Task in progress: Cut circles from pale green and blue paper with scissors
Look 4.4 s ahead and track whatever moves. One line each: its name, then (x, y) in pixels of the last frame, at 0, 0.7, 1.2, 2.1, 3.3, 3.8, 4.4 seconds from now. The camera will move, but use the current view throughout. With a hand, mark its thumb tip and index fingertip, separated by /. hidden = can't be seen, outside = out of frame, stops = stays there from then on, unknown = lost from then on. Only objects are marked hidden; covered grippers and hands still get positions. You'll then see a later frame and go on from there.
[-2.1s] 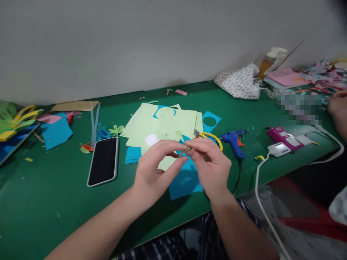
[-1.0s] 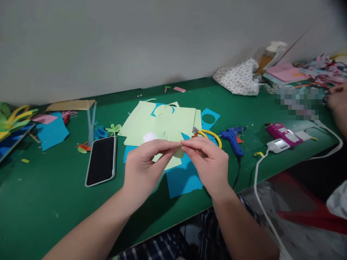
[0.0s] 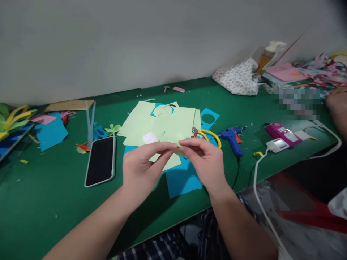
left hand: (172, 149)/(176, 148) (176, 148)/(177, 148) (172, 147)/(176, 144) (175, 149)/(178, 148) (176, 143)/(171, 133) (176, 148)/(178, 149) (175, 152)/(178, 153)
right hand: (180, 147)/(178, 143) (182, 147)/(181, 144) (185, 146)/(184, 142) (183, 147)/(178, 145) (179, 148)/(181, 144) (182, 148)/(180, 145) (184, 148)/(178, 152)

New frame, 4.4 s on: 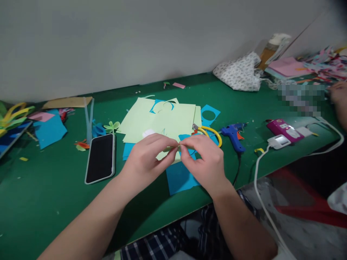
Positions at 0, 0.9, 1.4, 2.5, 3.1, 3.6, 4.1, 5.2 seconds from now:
left hand: (175, 148)/(178, 150) (174, 145)/(177, 146) (178, 146)/(178, 141) (173, 144)/(175, 144) (174, 141)/(175, 139) (173, 143)/(176, 142) (175, 142)/(177, 143) (172, 141)/(175, 140)
right hand: (185, 145)/(178, 149) (185, 142)/(180, 132) (185, 143)/(178, 131) (184, 144)/(185, 127) (181, 143)/(180, 140) (187, 138)/(180, 140) (183, 140)/(178, 139) (184, 140)/(182, 138)

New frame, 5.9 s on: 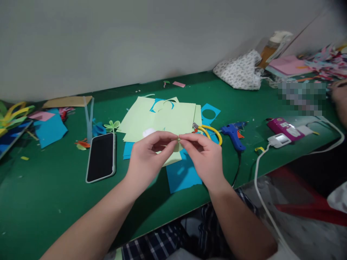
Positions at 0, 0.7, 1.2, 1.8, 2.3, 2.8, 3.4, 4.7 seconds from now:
left hand: (177, 143)/(177, 140) (177, 141)/(175, 135) (177, 141)/(172, 125) (178, 143)/(172, 126) (179, 142)/(173, 125) (173, 142)/(169, 122) (173, 141)/(169, 124) (173, 142)/(177, 140)
right hand: (181, 141)/(178, 138) (182, 142)/(180, 141) (180, 144)/(178, 145) (181, 142)/(181, 141) (182, 141)/(182, 139) (182, 142)/(176, 146) (181, 145)/(175, 148) (186, 140)/(182, 138)

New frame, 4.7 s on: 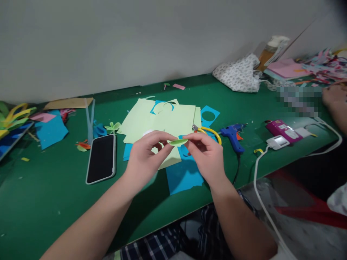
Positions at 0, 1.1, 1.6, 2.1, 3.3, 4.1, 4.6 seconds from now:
left hand: (173, 144)/(177, 142) (181, 147)/(183, 144) (181, 144)/(175, 136) (179, 143)/(174, 135) (177, 144)/(176, 139) (178, 147)/(177, 149) (176, 146)/(179, 147)
right hand: (186, 142)/(182, 140) (184, 142)/(181, 134) (182, 141)/(179, 139) (181, 141)/(181, 140) (191, 135)/(190, 139) (186, 140)/(184, 143) (182, 144)/(177, 145)

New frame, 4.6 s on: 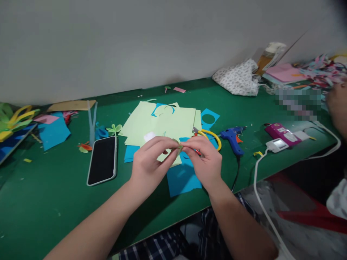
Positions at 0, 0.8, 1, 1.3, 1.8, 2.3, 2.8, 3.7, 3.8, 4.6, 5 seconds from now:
pale green folded paper cutout: (179, 147) (174, 160) (171, 163) stops
blue folded paper piece: (184, 139) (184, 139) (177, 141) (160, 146) (153, 152) (156, 153) (154, 149) (159, 157) (161, 158) (153, 153) (153, 153)
left hand: (177, 148)/(180, 149) (170, 158)/(172, 156) (169, 158)/(172, 158) (162, 150)/(162, 147) (160, 151)/(161, 148) (163, 153)/(159, 150) (160, 152)/(156, 148) (161, 150)/(163, 146) (166, 155)/(165, 145) (162, 152)/(160, 153) (158, 150)/(158, 152)
right hand: (183, 146)/(178, 147) (178, 144)/(180, 135) (182, 144)/(176, 136) (169, 141)/(166, 138) (163, 148)/(162, 137) (164, 147)/(163, 145) (164, 148)/(164, 145) (170, 148)/(161, 150) (167, 149)/(157, 148) (164, 150)/(161, 141) (162, 149)/(163, 148)

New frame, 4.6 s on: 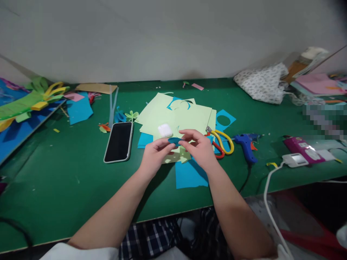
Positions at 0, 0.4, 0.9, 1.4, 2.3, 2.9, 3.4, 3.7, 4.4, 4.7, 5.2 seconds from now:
blue folded paper piece: (175, 142) (174, 142) (174, 142) (174, 145) (177, 144) (175, 142) (173, 140) (168, 138) (175, 102) (171, 102) (176, 110)
scissors with red and yellow handles: (216, 139) (216, 139) (216, 139) (216, 139) (216, 139) (216, 139) (216, 139) (213, 138) (223, 142) (195, 152) (191, 153)
left hand: (176, 144)/(174, 145) (174, 141)/(172, 144) (175, 142)/(172, 143) (174, 142)/(173, 144) (178, 145)/(173, 148) (172, 138)/(172, 148) (175, 142)/(168, 140) (171, 139)/(163, 139) (180, 116)/(174, 111) (177, 115)/(167, 110) (183, 119)/(172, 96)
right hand: (179, 142)/(178, 133) (177, 141)/(177, 141) (176, 141)/(180, 146) (179, 140)/(178, 144) (180, 140)/(183, 146) (180, 143)/(181, 148) (213, 146)/(210, 140) (219, 148)/(217, 133) (224, 176)/(212, 123) (178, 203)/(188, 138) (163, 195)/(184, 138)

